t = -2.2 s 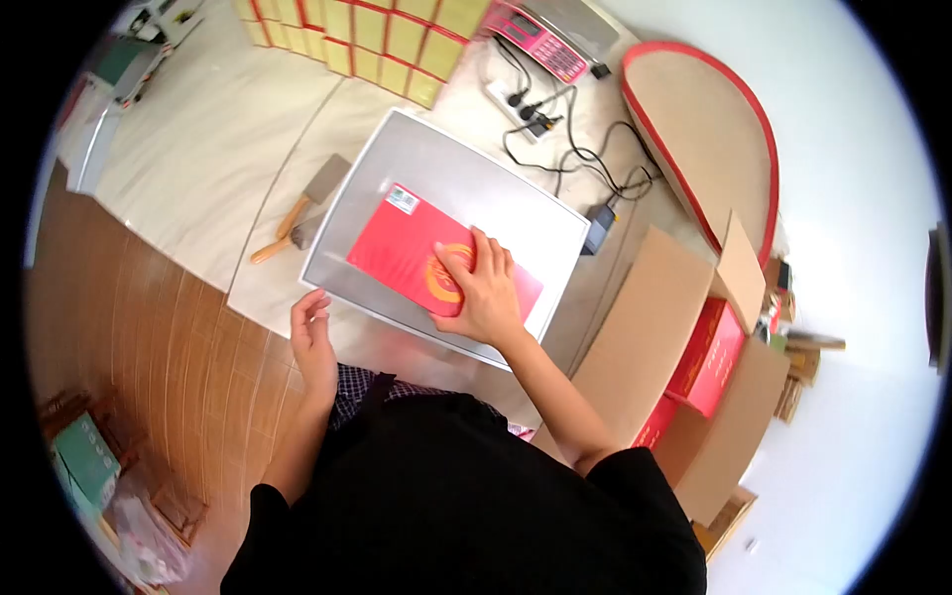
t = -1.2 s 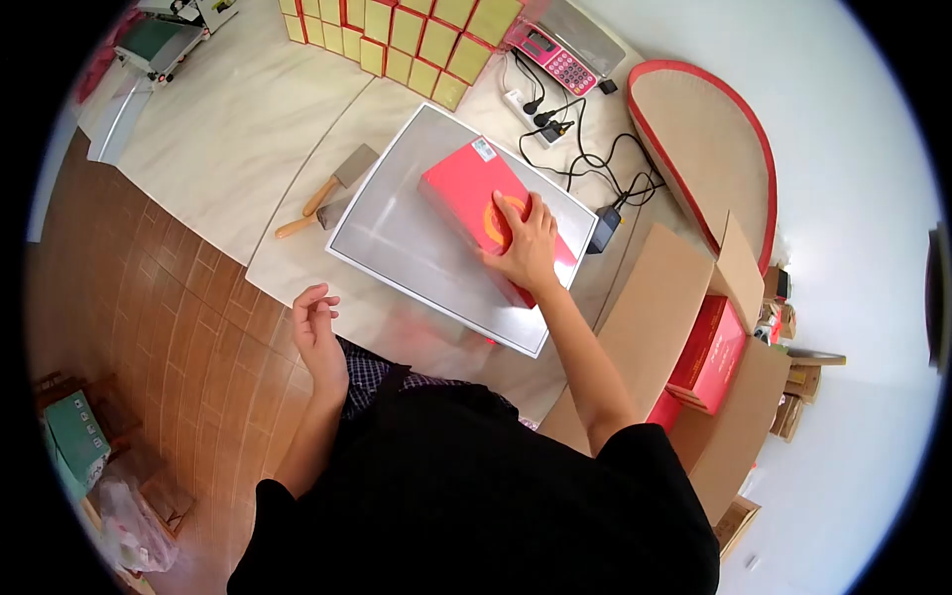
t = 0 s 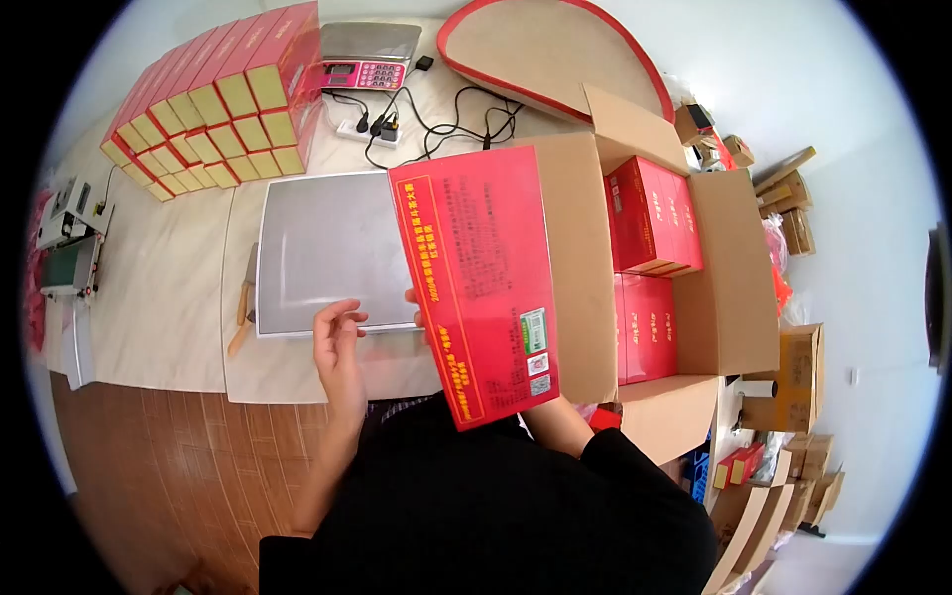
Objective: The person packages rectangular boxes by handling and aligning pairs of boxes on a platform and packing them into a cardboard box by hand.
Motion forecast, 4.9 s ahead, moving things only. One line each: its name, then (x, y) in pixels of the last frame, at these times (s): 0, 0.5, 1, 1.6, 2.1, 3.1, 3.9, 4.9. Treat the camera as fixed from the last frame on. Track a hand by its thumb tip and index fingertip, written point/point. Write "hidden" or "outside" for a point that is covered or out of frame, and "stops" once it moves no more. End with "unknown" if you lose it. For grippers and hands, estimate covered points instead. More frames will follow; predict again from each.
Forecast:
red gift box with gold emblem: (476, 283) (419, 312) (389, 272) (394, 291) (329, 270) (305, 276) (323, 214) (373, 286)
left hand: (346, 320)/(350, 302) (383, 317)/(368, 286) (299, 272)/(294, 247) (342, 283)/(327, 265) (275, 271)/(267, 263) (314, 299)/(265, 294) (271, 373)/(252, 365) (275, 372)/(263, 360)
right hand: (515, 279)/(450, 271) (415, 347)/(414, 288) (404, 264)/(398, 242) (425, 279)/(385, 290) (421, 286)/(397, 292) (324, 327)/(335, 223) (329, 243)/(307, 195) (381, 317)/(367, 254)

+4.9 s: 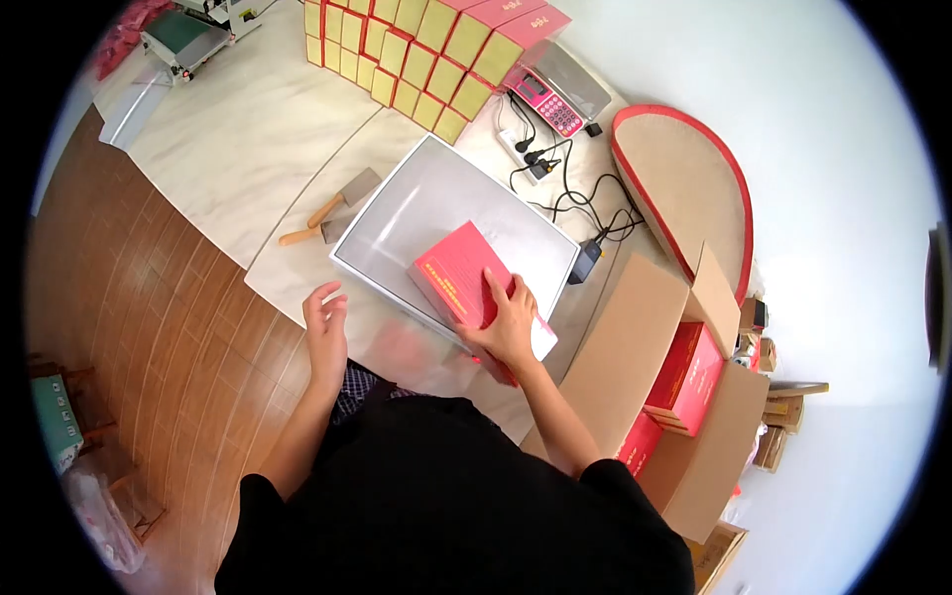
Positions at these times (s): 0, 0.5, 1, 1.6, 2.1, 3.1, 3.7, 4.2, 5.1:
red gift box with gold emblem: (479, 297) (587, 351) (564, 362) (567, 351) (712, 380) (704, 360) (629, 330) (586, 341) (466, 331)
left hand: (339, 304)/(334, 285) (521, 326)/(524, 297) (572, 335)/(552, 312) (567, 332)/(544, 290) (591, 331)/(599, 301) (546, 314)/(549, 308) (604, 333)/(593, 282) (562, 301)/(573, 300) (425, 309)/(429, 283)
right hand: (465, 326)/(493, 269) (603, 344)/(562, 321) (591, 366)/(561, 343) (609, 377)/(585, 353) (708, 410)/(738, 403) (725, 394)/(723, 371) (665, 375)/(676, 335) (598, 408)/(651, 349) (438, 363)/(443, 298)

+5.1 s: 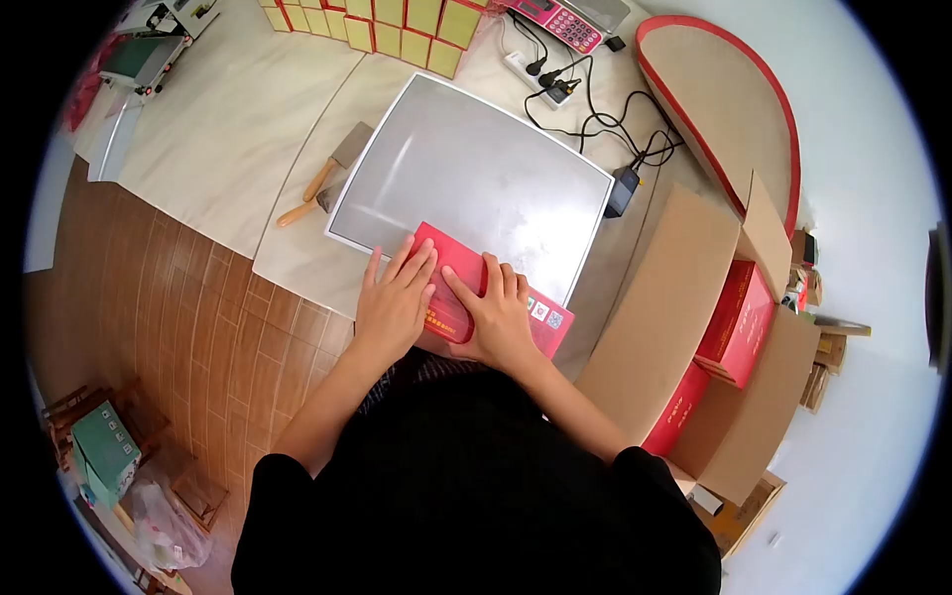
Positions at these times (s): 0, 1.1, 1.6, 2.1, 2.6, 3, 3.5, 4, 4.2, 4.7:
red gift box with gold emblem: (485, 297) (611, 346) (772, 352) (730, 308) stops
left hand: (430, 285)/(432, 252) (615, 341)/(611, 292) (631, 333)/(633, 313) (573, 285)/(578, 274) (488, 216)/(497, 211) outside outside outside outside outside
right hand: (455, 338)/(449, 269) (677, 360)/(645, 336) (783, 365)/(808, 362) (730, 302)/(757, 293) (752, 274)/(766, 268) (611, 25)/(610, 21) outside outside outside outside

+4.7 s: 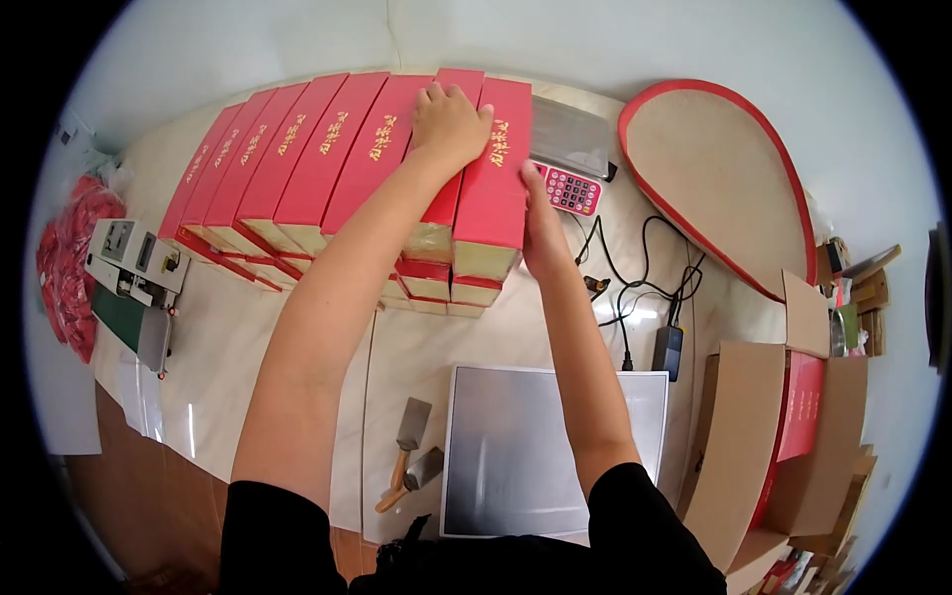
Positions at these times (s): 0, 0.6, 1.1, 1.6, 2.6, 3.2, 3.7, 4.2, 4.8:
pair of red gift boxes: (476, 167) (511, 169) (525, 176) (605, 391) (584, 485) (583, 484) (633, 498) (497, 498) (570, 491)
left hand: (489, 106)/(448, 88) (500, 120)/(465, 133) (530, 136)/(488, 127) (602, 476)/(537, 426) (490, 506)/(464, 475) (500, 466)/(507, 447) (553, 482)/(565, 467) (402, 483)/(428, 470) (484, 482)/(482, 454)
right hand: (530, 166)/(510, 170) (584, 163)/(532, 162) (604, 172)/(543, 158) (705, 377)/(640, 335) (701, 425)/(677, 404) (672, 455)/(658, 433) (728, 464)/(714, 444) (596, 462)/(584, 441) (663, 454)/(648, 440)

